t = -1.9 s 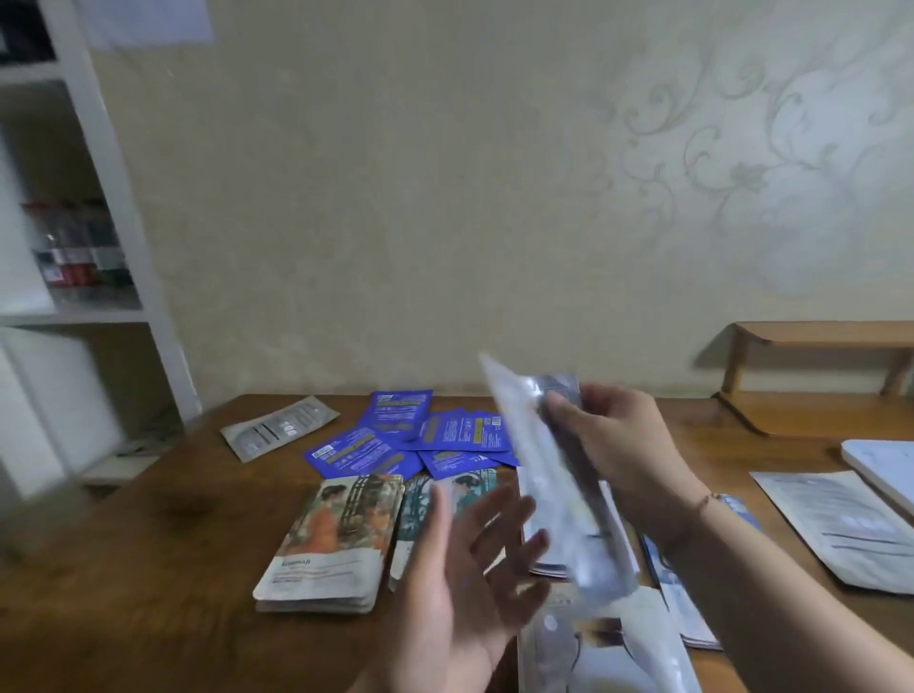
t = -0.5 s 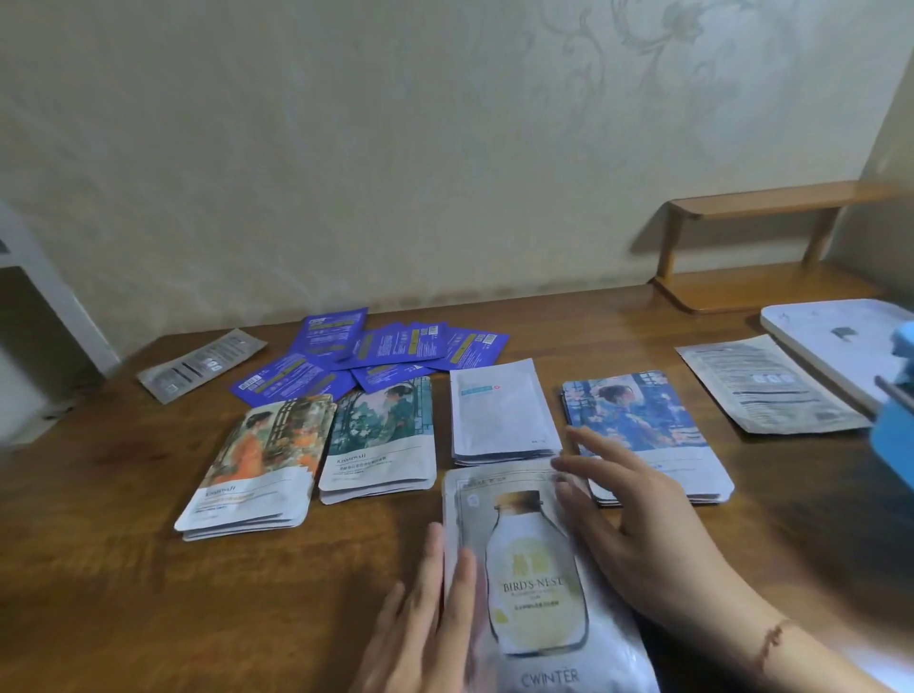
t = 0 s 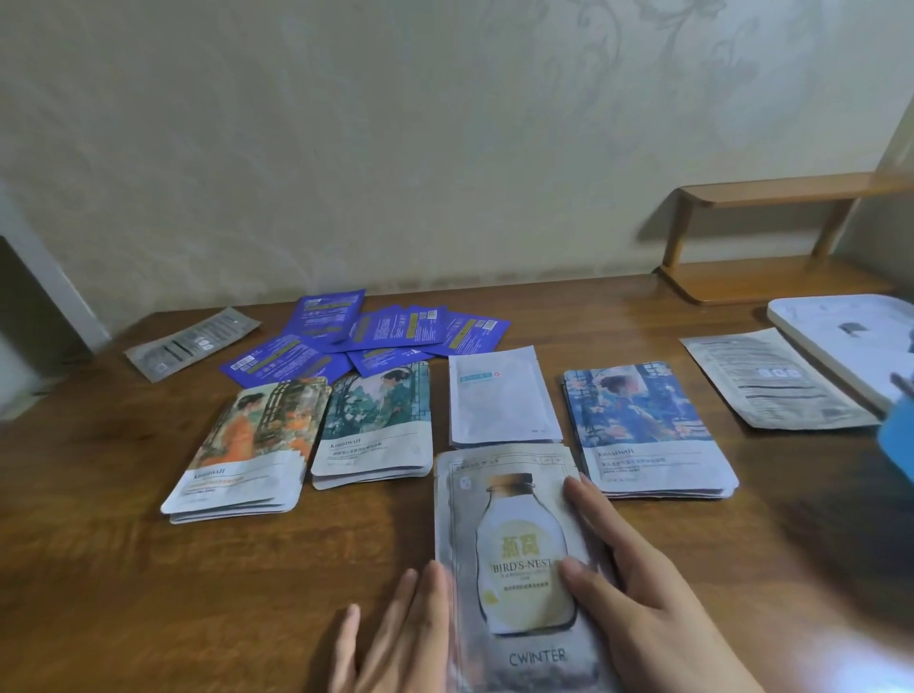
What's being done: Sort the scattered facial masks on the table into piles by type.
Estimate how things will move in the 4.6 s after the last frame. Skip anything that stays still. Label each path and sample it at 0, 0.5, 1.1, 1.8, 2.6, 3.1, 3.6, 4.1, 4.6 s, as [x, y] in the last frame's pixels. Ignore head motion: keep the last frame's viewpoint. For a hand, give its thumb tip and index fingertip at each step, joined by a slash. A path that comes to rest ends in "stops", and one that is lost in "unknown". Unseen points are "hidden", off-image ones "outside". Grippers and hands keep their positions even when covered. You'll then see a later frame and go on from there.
silver bird's nest mask packet: [523, 572] [589, 540] hidden hidden hidden hidden hidden hidden hidden
silver bird's nest mask packet: [771, 379] [771, 379] [768, 352] [788, 260] [516, 526] [513, 543] [506, 546] [509, 544] hidden
right hand: [552, 567]/[557, 484] [714, 373]/[749, 345] [702, 348]/[733, 337] [799, 266]/[789, 233] [525, 448]/[526, 391] [524, 477]/[518, 430] [548, 494]/[549, 412] [536, 514]/[549, 441] [279, 355]/[287, 321]

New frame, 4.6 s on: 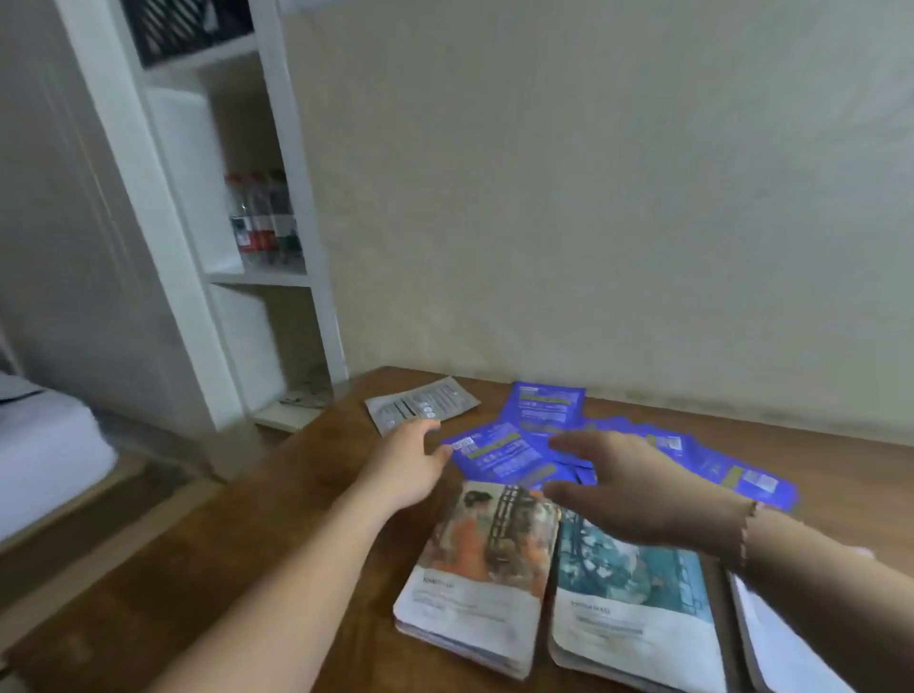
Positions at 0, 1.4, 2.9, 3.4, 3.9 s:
silver bird's nest mask packet: [421, 404] [338, 522] outside outside outside
left hand: [450, 441]/[437, 419] [298, 652]/[316, 541] outside unknown
right hand: [540, 476]/[542, 431] [363, 462]/[351, 477] outside outside [753, 594]/[727, 502]

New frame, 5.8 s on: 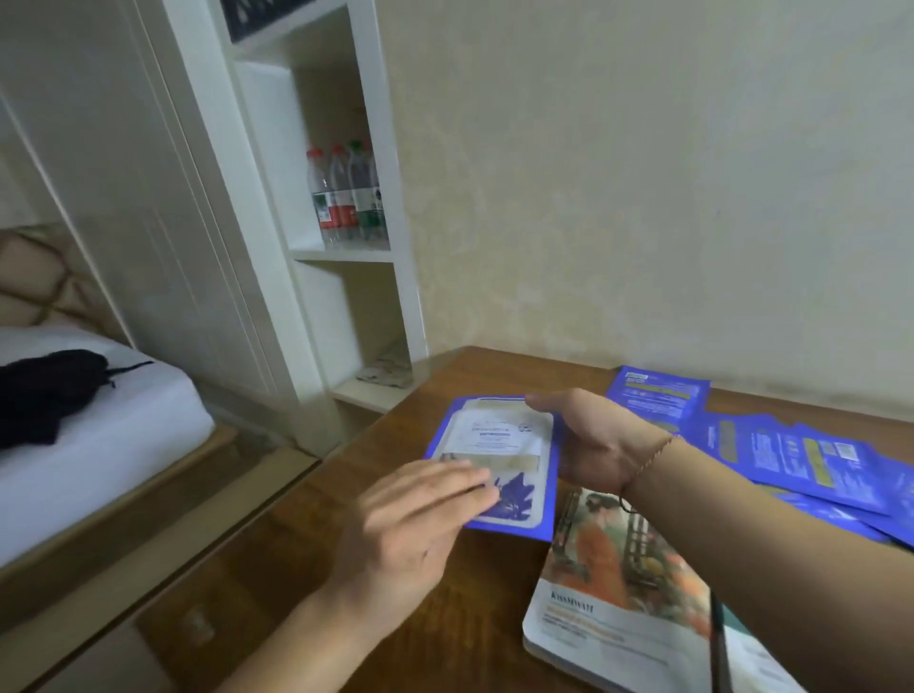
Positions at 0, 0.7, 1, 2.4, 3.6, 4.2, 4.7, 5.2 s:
purple-blue mask packet: [496, 464] hidden hidden outside outside outside outside hidden
purple-blue mask packet: [800, 460] [800, 460] [800, 460] [800, 460] [826, 462] outside outside outside

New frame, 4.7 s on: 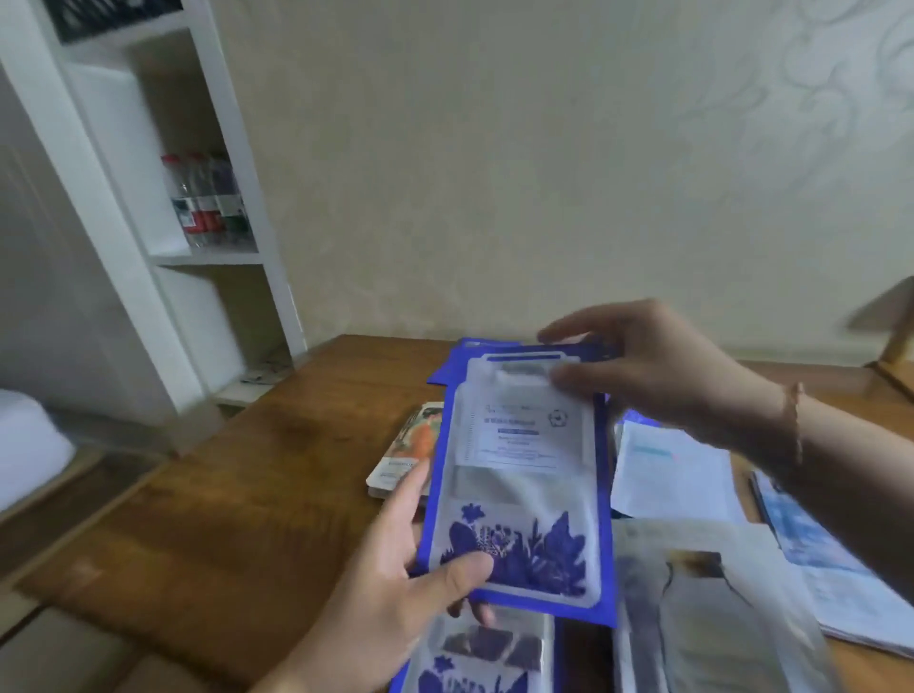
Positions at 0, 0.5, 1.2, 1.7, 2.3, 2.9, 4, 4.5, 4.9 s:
purple-blue mask packet: [521, 479] [486, 640] [488, 580] [488, 580] [488, 580] [488, 580] hidden hidden hidden
purple-blue mask packet: [604, 401] [604, 401] [604, 401] [598, 390] [570, 366] [520, 471] [484, 638] [490, 644] [494, 558]
left hand: [505, 558]/[472, 446] outside/[444, 655] [511, 422]/[502, 385] [577, 418]/[565, 397] [532, 375]/[524, 356] [475, 487]/[501, 447] outside/[418, 632] outside/[425, 679] [361, 460]/[363, 442]
right hand: [553, 372]/[537, 333] [509, 535]/[495, 498] [617, 410]/[620, 399] [590, 424]/[605, 372] [625, 365]/[628, 371] [585, 447]/[575, 436] [512, 516]/[503, 496] [462, 594]/[462, 539] [528, 416]/[538, 406]

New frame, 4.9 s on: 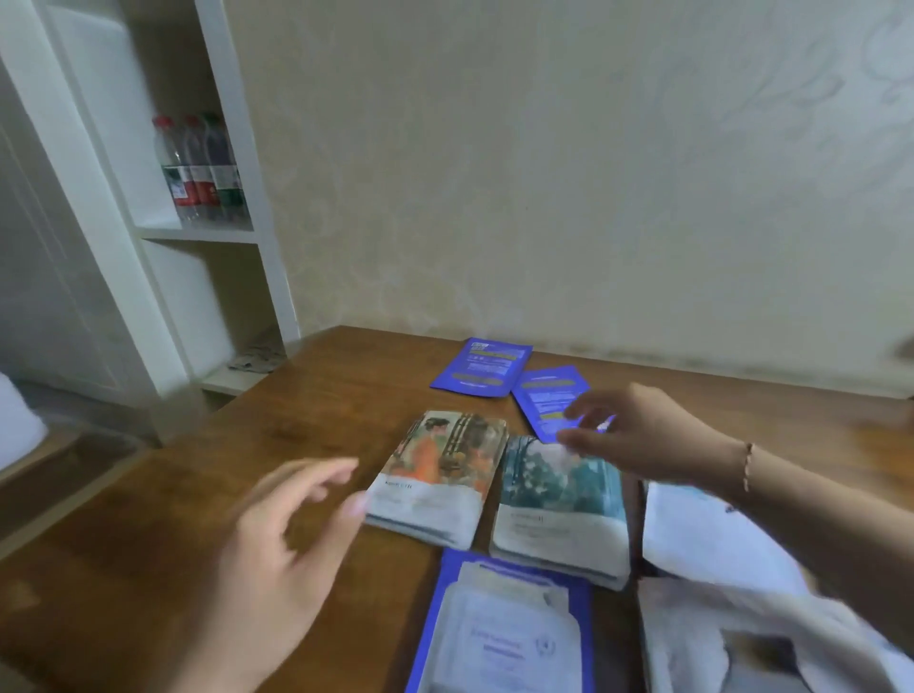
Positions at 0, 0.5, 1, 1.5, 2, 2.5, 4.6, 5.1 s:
purple-blue mask packet: [554, 400] [574, 398] [616, 381] [593, 432] [571, 553] [493, 403] [506, 628] hidden
left hand: [363, 490]/[365, 463] [562, 415]/[534, 404] [586, 378]/[572, 374] [538, 368]/[597, 402] [524, 497]/[565, 469] [331, 421]/[469, 393] unknown
right hand: [555, 436]/[564, 423] [603, 365]/[612, 384] [629, 372]/[630, 375] [644, 416]/[609, 423] [554, 401]/[576, 434] [551, 388]/[535, 401] [498, 618]/[482, 530] [513, 355]/[512, 374]

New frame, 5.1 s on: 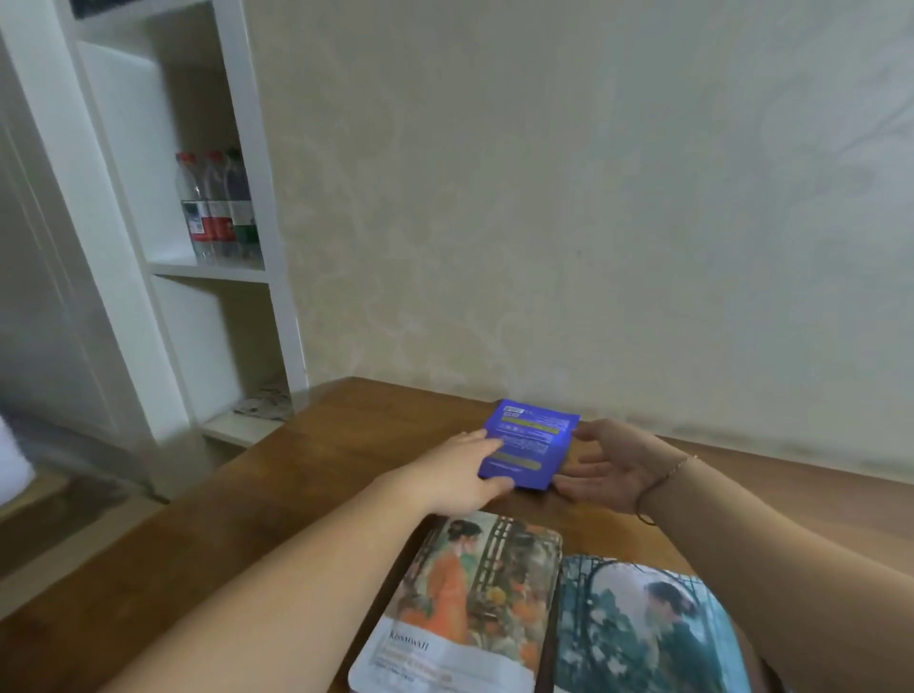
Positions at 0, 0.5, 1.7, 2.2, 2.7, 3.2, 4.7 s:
purple-blue mask packet: [526, 443] [530, 451] hidden hidden outside outside outside
left hand: [511, 480]/[497, 436] [496, 438]/[502, 436] unknown
right hand: [561, 436]/[558, 459] [547, 457]/[545, 461] unknown

